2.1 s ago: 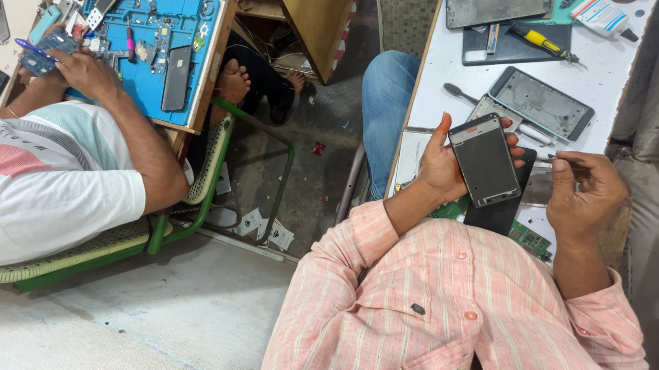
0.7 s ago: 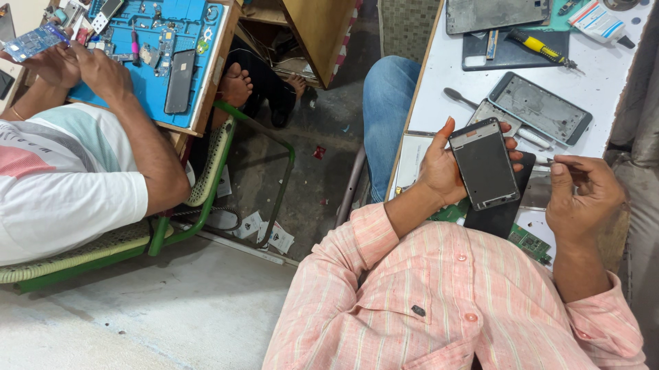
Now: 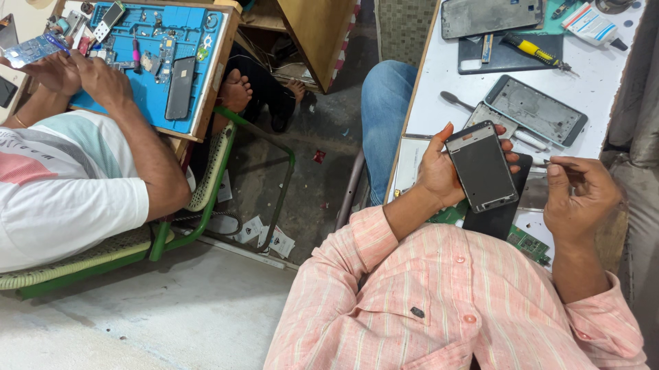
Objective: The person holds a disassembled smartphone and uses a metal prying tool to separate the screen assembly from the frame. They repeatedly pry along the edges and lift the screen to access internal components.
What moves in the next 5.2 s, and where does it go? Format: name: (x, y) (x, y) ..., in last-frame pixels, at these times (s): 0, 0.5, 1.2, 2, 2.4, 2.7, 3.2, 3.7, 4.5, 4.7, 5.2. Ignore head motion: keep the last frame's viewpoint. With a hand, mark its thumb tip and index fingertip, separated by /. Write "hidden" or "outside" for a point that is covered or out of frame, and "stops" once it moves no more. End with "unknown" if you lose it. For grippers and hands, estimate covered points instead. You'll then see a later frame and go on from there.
phone frame with black panel and silver end: (482, 166) (482, 166) (482, 166) (481, 165) (482, 166) (482, 165) (483, 166) (482, 167) (481, 153) (495, 151) (507, 161)
thin metal prying tool: (559, 166) (561, 167) (558, 172) (558, 171) (558, 171) (558, 172) (560, 172) (559, 173) (536, 162) (561, 144) (570, 151)
left hand: (450, 123)/(500, 132) (449, 123)/(500, 131) (449, 123)/(499, 132) (447, 123)/(499, 131) (439, 119)/(500, 131) (448, 123)/(499, 130) (449, 124)/(501, 131) (447, 128)/(491, 130) (431, 132)/(460, 127) (429, 123)/(480, 129) (470, 137)/(519, 142)
right hand: (554, 169)/(555, 164) (558, 169)/(558, 164) (556, 167)/(558, 162) (548, 168)/(552, 163) (554, 170)/(554, 164) (554, 168)/(554, 164) (555, 168)/(553, 164) (549, 165)/(558, 158) (528, 159)/(529, 167) (549, 145)/(547, 152) (555, 149)/(562, 160)

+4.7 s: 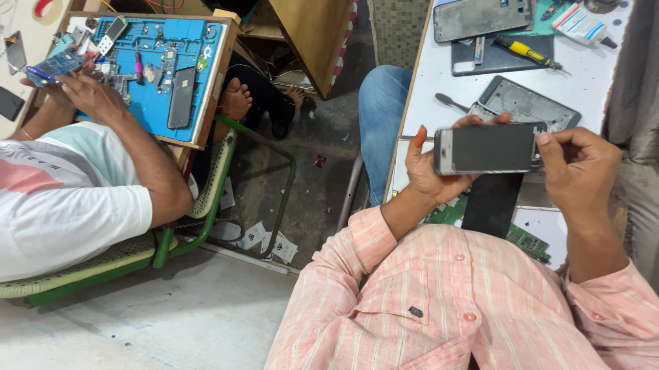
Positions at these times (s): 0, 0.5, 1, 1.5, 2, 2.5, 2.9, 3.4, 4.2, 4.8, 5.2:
phone frame with black panel and silver end: (490, 149) (503, 160) (502, 156) (500, 155) (501, 159) (499, 160) (503, 159) (504, 155) (510, 147) (505, 150) (505, 151)
thin metal prying tool: (556, 142) (565, 149) (558, 145) (567, 131) (558, 140) (557, 139) (535, 149) (511, 160) (481, 172) (491, 169) (491, 166)
left hand: (425, 124)/(474, 128) (466, 137)/(515, 140) (463, 142)/(509, 145) (460, 142)/(512, 141) (465, 149)/(511, 141) (466, 153)/(509, 141) (474, 149)/(508, 143) (478, 144)/(510, 141) (479, 144)/(509, 141) (477, 138)/(509, 133) (475, 138)/(507, 138)
right hand: (544, 142)/(543, 150) (550, 147)/(558, 158) (553, 147)/(550, 139) (553, 124)/(563, 121) (542, 132)/(553, 135) (542, 133)/(553, 138) (521, 146)/(530, 150) (498, 155)/(507, 162) (470, 170)/(480, 172) (487, 168)/(492, 166) (483, 167)/(484, 161)

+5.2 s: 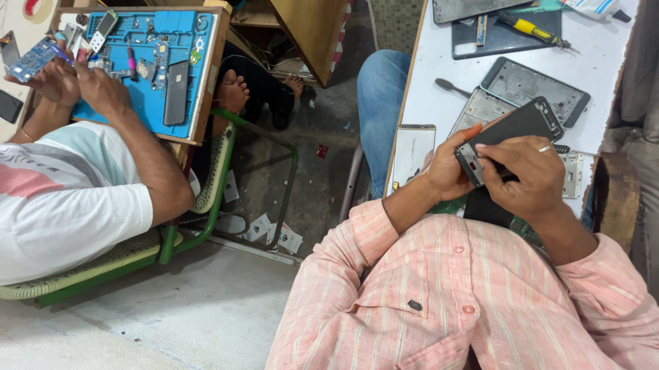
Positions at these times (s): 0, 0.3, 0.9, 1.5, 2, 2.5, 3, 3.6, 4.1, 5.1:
phone frame with black panel and silver end: (509, 138) (507, 140) (506, 139) (507, 148) (505, 150) (509, 138) (513, 147) (510, 144) (515, 149) (515, 158)
thin metal prying tool: (492, 155) (488, 157) (479, 161) (549, 134) (553, 126) (478, 171) (548, 132) hidden hidden (559, 134)
left hand: (476, 124)/(510, 123) (474, 131)/(510, 122) (469, 134)/(508, 138) (475, 140)/(514, 129) (477, 139)/(513, 124) (483, 129)/(515, 117) (491, 133)/(524, 117) (489, 136)/(524, 111) (492, 141)/(526, 112) (499, 145)/(530, 126)
right hand: (484, 156)/(485, 150) (487, 155)/(486, 151) (476, 160)/(480, 157) (536, 129)/(545, 134) (547, 135)/(550, 128) (471, 169)/(474, 166) (535, 134)/(539, 134) (496, 155)/(504, 156) (522, 141)/(531, 144) (555, 137)/(560, 139)

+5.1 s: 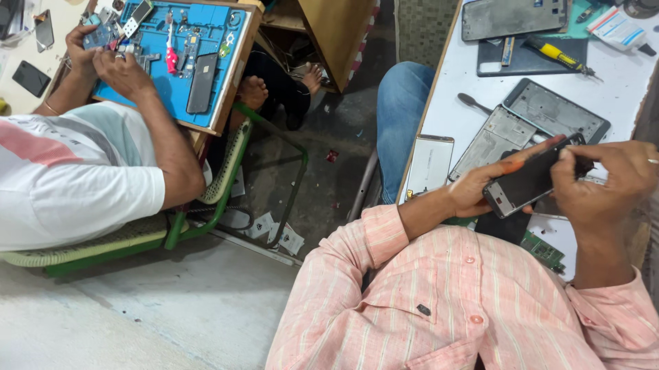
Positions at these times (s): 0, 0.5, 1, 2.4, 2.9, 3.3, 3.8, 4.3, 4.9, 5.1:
phone frame with black panel and silver end: (533, 176) (534, 182) (530, 183) (530, 185) (528, 182) (527, 171) (523, 159) (516, 157) (515, 166) (516, 167)
thin metal prying tool: (579, 156) (584, 153) (581, 157) (579, 155) (565, 160) (528, 175) (502, 184) hidden hidden hidden
left hand: (520, 161)/(550, 147) (524, 173)/(556, 140) (526, 181)/(554, 140) (528, 175)/(554, 140) (529, 163)/(558, 137) (513, 158)/(546, 127) (505, 146)/(535, 115) (489, 147)/(527, 136) (484, 150)/(516, 151) (482, 151)/(513, 154)
right hand: (574, 159)/(579, 162) (581, 166)/(583, 164) (570, 161)/(577, 161) (569, 152)/(575, 151) (556, 159)/(563, 155) (517, 170)/(526, 171) (491, 182)/(498, 178) (487, 193)/(481, 186) (506, 178)/(505, 174) (500, 181)/(504, 178)

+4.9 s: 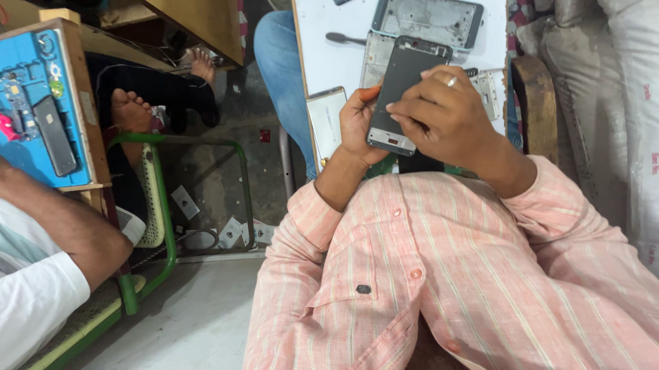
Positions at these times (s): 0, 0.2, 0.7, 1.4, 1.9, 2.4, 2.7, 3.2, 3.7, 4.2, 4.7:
thin metal prying tool: hidden hidden hidden (445, 57) (444, 58) (437, 71) (419, 102) (486, 62) (481, 58) (473, 60) (476, 45)
left hand: (373, 87)/(401, 77) (372, 89)/(400, 82) (387, 90)/(415, 65) (387, 90)/(423, 77) (388, 92)/(422, 76) (388, 95)/(420, 69) (380, 91)/(409, 71) (362, 82)/(418, 66) (336, 73)/(418, 68) (352, 68)/(419, 66) (379, 88)/(427, 72)
right hand: (396, 116)/(392, 113) (390, 122)/(393, 117) (403, 99)/(409, 94) (439, 58)/(440, 50) (432, 58)/(436, 55) (430, 68)/(434, 66) (411, 97)/(418, 98) (478, 62)/(484, 56) (473, 60)/(483, 59) (467, 65)/(478, 63) (467, 50)/(479, 33)

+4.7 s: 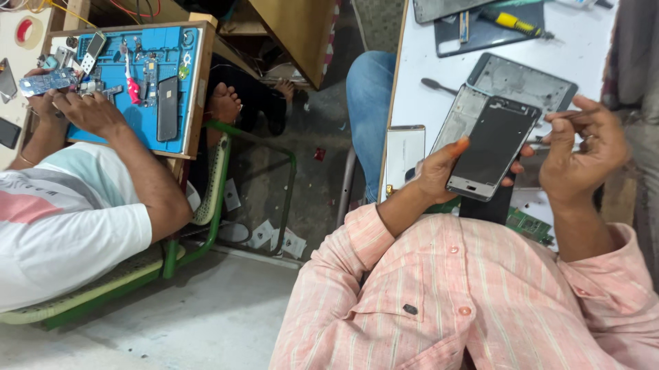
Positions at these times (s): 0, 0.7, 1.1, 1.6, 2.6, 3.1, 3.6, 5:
phone frame with black panel and silver end: (493, 148) (490, 144) (491, 140) (487, 139) (487, 137) (484, 135) (470, 128) (479, 134)
thin metal prying tool: (568, 117) (541, 128) (541, 126) (536, 127) (533, 125) (532, 123) stops
left hand: (465, 134)/(513, 131) (473, 155)/(508, 138) (478, 153)/(506, 144) (477, 152)/(500, 134) (481, 151)/(501, 127) (474, 149)/(500, 128) (454, 133)/(485, 113) (464, 141)/(498, 123)
right hand: (559, 120)/(574, 108) (530, 127)/(531, 138) (529, 125)/(532, 136) (531, 126)/(532, 132) (530, 129)/(540, 123) (534, 130)/(551, 126) (536, 127)/(552, 130) (534, 129)/(534, 124)

